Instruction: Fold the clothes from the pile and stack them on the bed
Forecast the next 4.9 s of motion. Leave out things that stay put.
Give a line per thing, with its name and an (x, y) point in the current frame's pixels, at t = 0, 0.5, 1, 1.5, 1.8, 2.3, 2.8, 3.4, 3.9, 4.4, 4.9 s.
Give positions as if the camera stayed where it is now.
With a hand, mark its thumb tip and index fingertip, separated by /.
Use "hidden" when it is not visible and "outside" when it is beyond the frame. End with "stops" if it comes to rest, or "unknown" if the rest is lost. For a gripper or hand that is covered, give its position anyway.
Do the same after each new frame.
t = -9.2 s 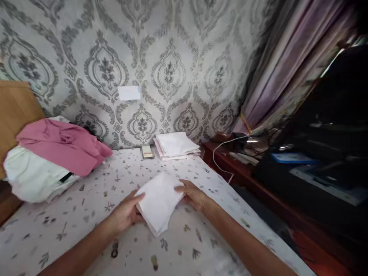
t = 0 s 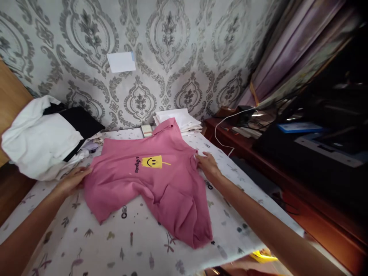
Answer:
pink smiley T-shirt: (151, 170) (149, 175) (145, 184) (150, 192) (156, 191) (155, 184) (154, 181) (154, 178) (156, 180) (155, 179) (151, 179)
right hand: (195, 155)/(200, 151) (201, 206)/(208, 184) (210, 193)/(211, 181) (211, 187)/(209, 176) (220, 189)/(214, 183) (174, 153)/(170, 153) (178, 138)/(182, 132) unknown

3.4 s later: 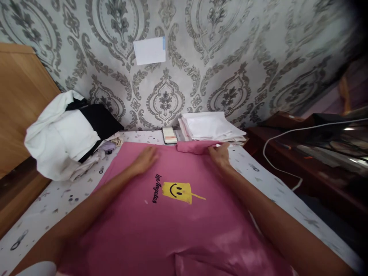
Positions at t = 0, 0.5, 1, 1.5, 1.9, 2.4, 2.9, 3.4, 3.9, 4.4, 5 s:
pink smiley T-shirt: (173, 199) (173, 200) (173, 201) (169, 203) (171, 213) (170, 222) (181, 239) (167, 215) (169, 219) (169, 222) (168, 231)
left hand: (156, 156)/(157, 149) (138, 149)/(136, 142) (119, 160)/(118, 152) (124, 194)/(125, 177) (111, 230)/(114, 218) outside (178, 255)/(183, 227) outside/(241, 254) outside outside/(147, 234) (115, 220)/(125, 196)

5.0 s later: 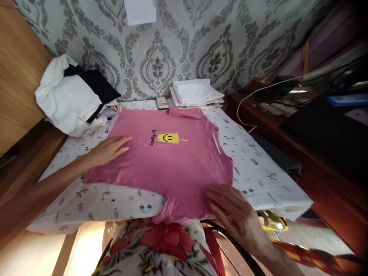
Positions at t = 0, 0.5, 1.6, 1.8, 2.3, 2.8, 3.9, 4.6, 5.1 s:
pink smiley T-shirt: (164, 148) (164, 148) (163, 141) (163, 139) (164, 137) (167, 139) (173, 137) (163, 138) (162, 138)
left hand: (129, 147)/(133, 139) (132, 198)/(146, 183) unknown
right hand: (211, 205)/(202, 193) (201, 220)/(191, 203) (220, 154)/(222, 164) (222, 159)/(225, 167) (225, 150)/(223, 154) (224, 154)/(221, 147) (237, 168)/(231, 159) (200, 139)/(197, 132) (200, 128)/(196, 130)

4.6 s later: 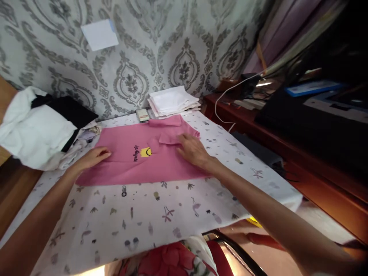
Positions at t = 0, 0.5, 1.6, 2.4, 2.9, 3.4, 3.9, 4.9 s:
left hand: (113, 153)/(111, 155) (99, 157)/(94, 161) (111, 164)/(110, 154) (176, 141)/(178, 133) (178, 142)/(179, 134) (170, 138)/(171, 132) (154, 132)/(155, 129) (158, 145)/(160, 148)
right hand: (181, 149)/(177, 142) (180, 137)/(177, 139) (180, 136)/(177, 136) (191, 176)/(185, 169) (190, 193)/(188, 175) (213, 186)/(205, 174) (165, 149)/(164, 145) (172, 140)/(172, 138)

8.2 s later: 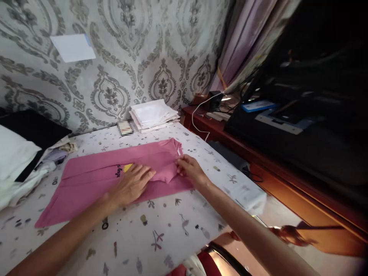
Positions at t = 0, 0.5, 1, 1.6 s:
pink smiley T-shirt: (124, 175) (128, 178) stops
left hand: (148, 180)/(155, 174) (152, 174)/(158, 167) (154, 173)/(160, 173) (150, 138)/(145, 148)
right hand: (175, 160)/(177, 160) (171, 175)/(169, 176) (174, 182)/(172, 177) (175, 141)/(175, 137)

